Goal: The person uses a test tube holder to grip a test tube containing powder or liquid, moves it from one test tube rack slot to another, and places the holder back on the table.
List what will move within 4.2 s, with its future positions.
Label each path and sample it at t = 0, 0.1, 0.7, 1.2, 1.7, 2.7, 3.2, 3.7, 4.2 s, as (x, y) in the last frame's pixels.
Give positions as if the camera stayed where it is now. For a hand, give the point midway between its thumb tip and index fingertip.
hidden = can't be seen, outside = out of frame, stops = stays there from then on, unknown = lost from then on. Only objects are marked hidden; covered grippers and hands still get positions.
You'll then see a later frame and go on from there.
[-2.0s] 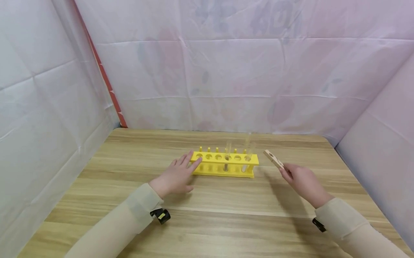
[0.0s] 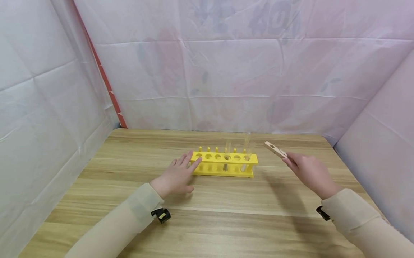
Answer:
wooden test tube holder: (283, 154) (283, 154) (282, 152) (281, 150) (280, 149) (279, 147) (276, 146) (268, 145) (257, 145)
right hand: (295, 164) (296, 165) (295, 162) (296, 161) (293, 159) (292, 157) (290, 158) (281, 156) (269, 155)

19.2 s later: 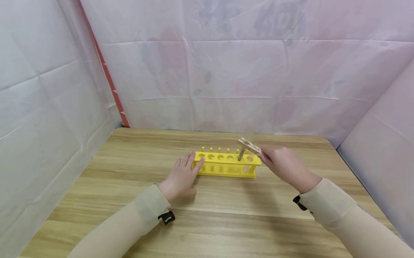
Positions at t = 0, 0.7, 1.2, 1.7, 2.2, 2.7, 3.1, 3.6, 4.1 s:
wooden test tube holder: (256, 150) (254, 155) (254, 155) (253, 156) (252, 158) (250, 160) stops
glass test tube with dark powder: (243, 149) (243, 153) (243, 153) (242, 155) (242, 156) stops
right hand: (270, 160) (268, 165) (268, 166) (268, 167) (267, 168) (264, 171) stops

